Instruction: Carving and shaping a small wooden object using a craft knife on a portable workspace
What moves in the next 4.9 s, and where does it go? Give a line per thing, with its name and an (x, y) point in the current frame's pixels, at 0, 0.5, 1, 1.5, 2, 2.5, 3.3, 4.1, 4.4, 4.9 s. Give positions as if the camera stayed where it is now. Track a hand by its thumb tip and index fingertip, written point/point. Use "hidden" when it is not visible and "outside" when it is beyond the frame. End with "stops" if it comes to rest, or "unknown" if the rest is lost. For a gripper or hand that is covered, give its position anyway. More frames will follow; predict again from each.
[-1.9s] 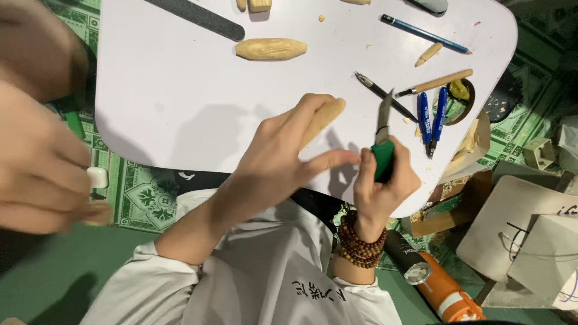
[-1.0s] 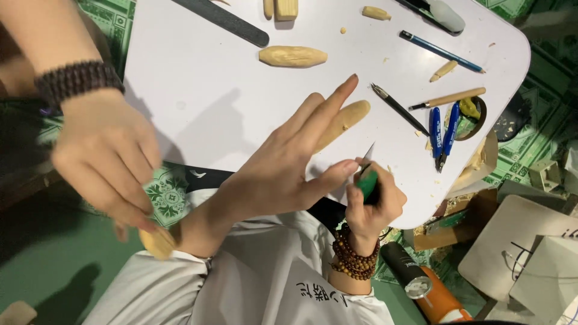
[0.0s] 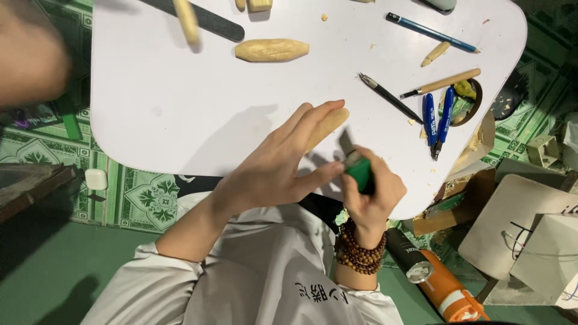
flat oval wooden workpiece: (324, 128) (314, 133) (340, 85) (363, 75) (372, 81) (328, 64) (303, 130) (325, 116) (315, 119) (303, 116)
green-handled utility knife: (356, 164) (347, 160) (364, 130) (374, 155) (237, 191) (314, 146) (321, 158) (335, 152) (330, 145) (365, 144)
left hand: (342, 169)/(341, 104) (331, 152)/(330, 115) (333, 75)/(342, 67) (366, 61)/(363, 59) (377, 74)/(369, 57) (335, 74)/(336, 54) (318, 154)/(332, 110) (335, 152)/(348, 97) (327, 144)/(341, 106) (318, 115)/(337, 108)
right hand: (348, 173)/(355, 152) (342, 162)/(349, 144) (348, 133)/(364, 131) (354, 151)/(358, 155) (247, 199)/(250, 142) (315, 149)/(321, 122) (315, 167)/(330, 137) (328, 161)/(344, 133) (325, 154)/(345, 125) (353, 155)/(373, 125)

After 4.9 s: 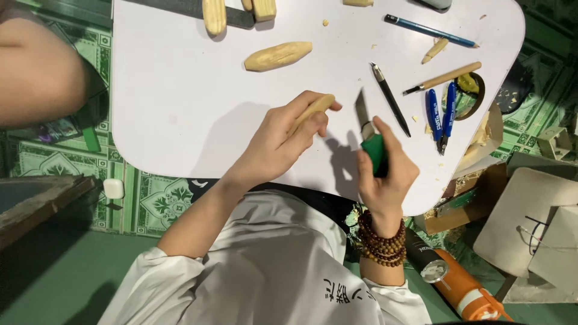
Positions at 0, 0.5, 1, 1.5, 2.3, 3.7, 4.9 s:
flat oval wooden workpiece: (310, 114) (316, 140) (317, 141) (305, 132) (330, 130) (322, 130) (310, 108)
green-handled utility knife: (370, 140) (345, 162) (345, 158) (368, 150) (353, 155) (360, 149) (361, 142)
left hand: (324, 111)/(341, 105) (327, 164)/(337, 115) (331, 158)/(323, 145) (312, 148)/(308, 132) (348, 165)/(354, 114) (343, 146)/(337, 118) (305, 115)/(328, 88)
right hand: (358, 151)/(376, 122) (339, 170)/(349, 140) (340, 168)/(351, 137) (356, 162)/(373, 131) (340, 165)/(356, 134) (345, 153)/(369, 129) (371, 157)/(352, 130)

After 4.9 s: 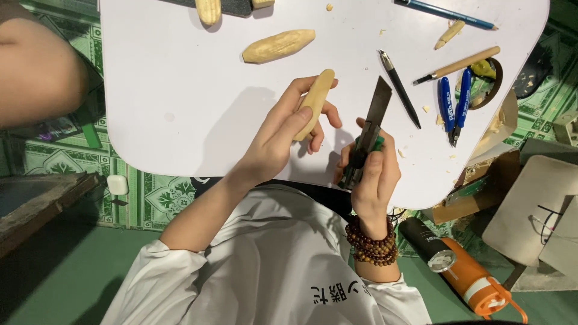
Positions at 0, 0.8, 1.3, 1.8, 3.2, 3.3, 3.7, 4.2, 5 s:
flat oval wooden workpiece: (313, 104) (301, 105) (300, 101) (296, 91) (292, 94) (292, 94) (292, 94) (295, 99) (294, 107)
green-handled utility knife: (368, 137) (351, 136) (343, 139) (347, 142) (341, 131) (342, 131) (350, 124) (324, 121) (325, 143)
left hand: (309, 111)/(333, 80) (291, 114)/(295, 94) (301, 120)/(307, 104) (279, 108)/(277, 88) (260, 126)/(255, 99) (263, 127)/(260, 100) (302, 111)/(299, 76) (274, 111)/(306, 87) (265, 129)/(298, 100)
right hand: (379, 154)/(359, 124) (348, 147)/(352, 121) (341, 151)/(344, 128) (343, 153)/(345, 128) (338, 146)/(355, 107) (338, 146)/(354, 108) (347, 147)/(359, 109) (322, 139)/(340, 104) (320, 171)/(339, 136)

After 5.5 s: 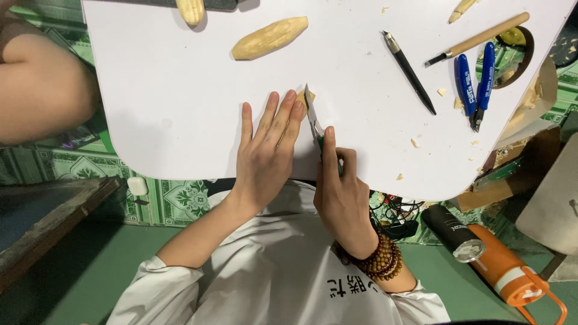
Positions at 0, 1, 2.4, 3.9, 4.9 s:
green-handled utility knife: (319, 135) (323, 138) (330, 151) (332, 139) (328, 139)
left hand: (282, 133)/(301, 103) (283, 132)/(301, 104) (289, 134)/(303, 108) (292, 128)/(304, 105) (298, 129)/(305, 104)
right hand: (325, 167)/(330, 127) (326, 166)/(332, 125) (333, 172)/(339, 130) (336, 161)/(335, 128) (332, 162)/(340, 124)

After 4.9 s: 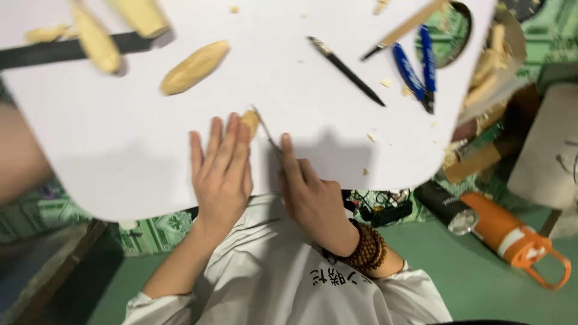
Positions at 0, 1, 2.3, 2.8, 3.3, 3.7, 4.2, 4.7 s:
green-handled utility knife: (278, 153) (273, 150) (270, 151) (269, 149) (271, 144) (272, 146) (269, 147) (266, 147)
right hand: (289, 174)/(284, 138) (285, 174)/(278, 136) (280, 173)/(274, 134) (283, 174)/(269, 139) (282, 174)/(271, 135) (279, 174)/(266, 136) (275, 173)/(261, 133) (275, 172)/(262, 133)

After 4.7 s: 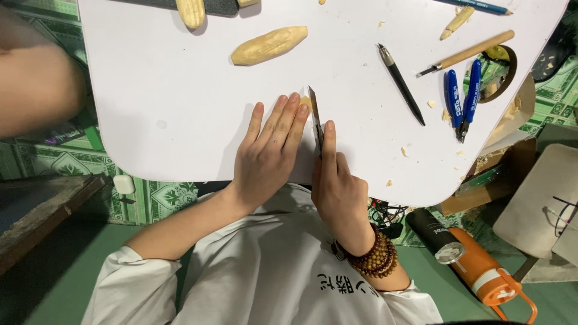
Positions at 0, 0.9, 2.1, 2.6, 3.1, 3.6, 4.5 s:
flat oval wooden workpiece: (295, 114) (297, 117) (301, 118) (300, 116) (301, 116) (303, 115) (295, 131)
green-handled utility knife: (320, 135) (323, 143) (316, 153) (315, 151) (316, 147) (315, 142) (321, 154)
right hand: (319, 162)/(322, 121) (322, 166)/(325, 125) (313, 171)/(327, 139) (308, 172)/(329, 136) (309, 169)/(332, 132) (309, 163)/(335, 126) (311, 172)/(344, 131)

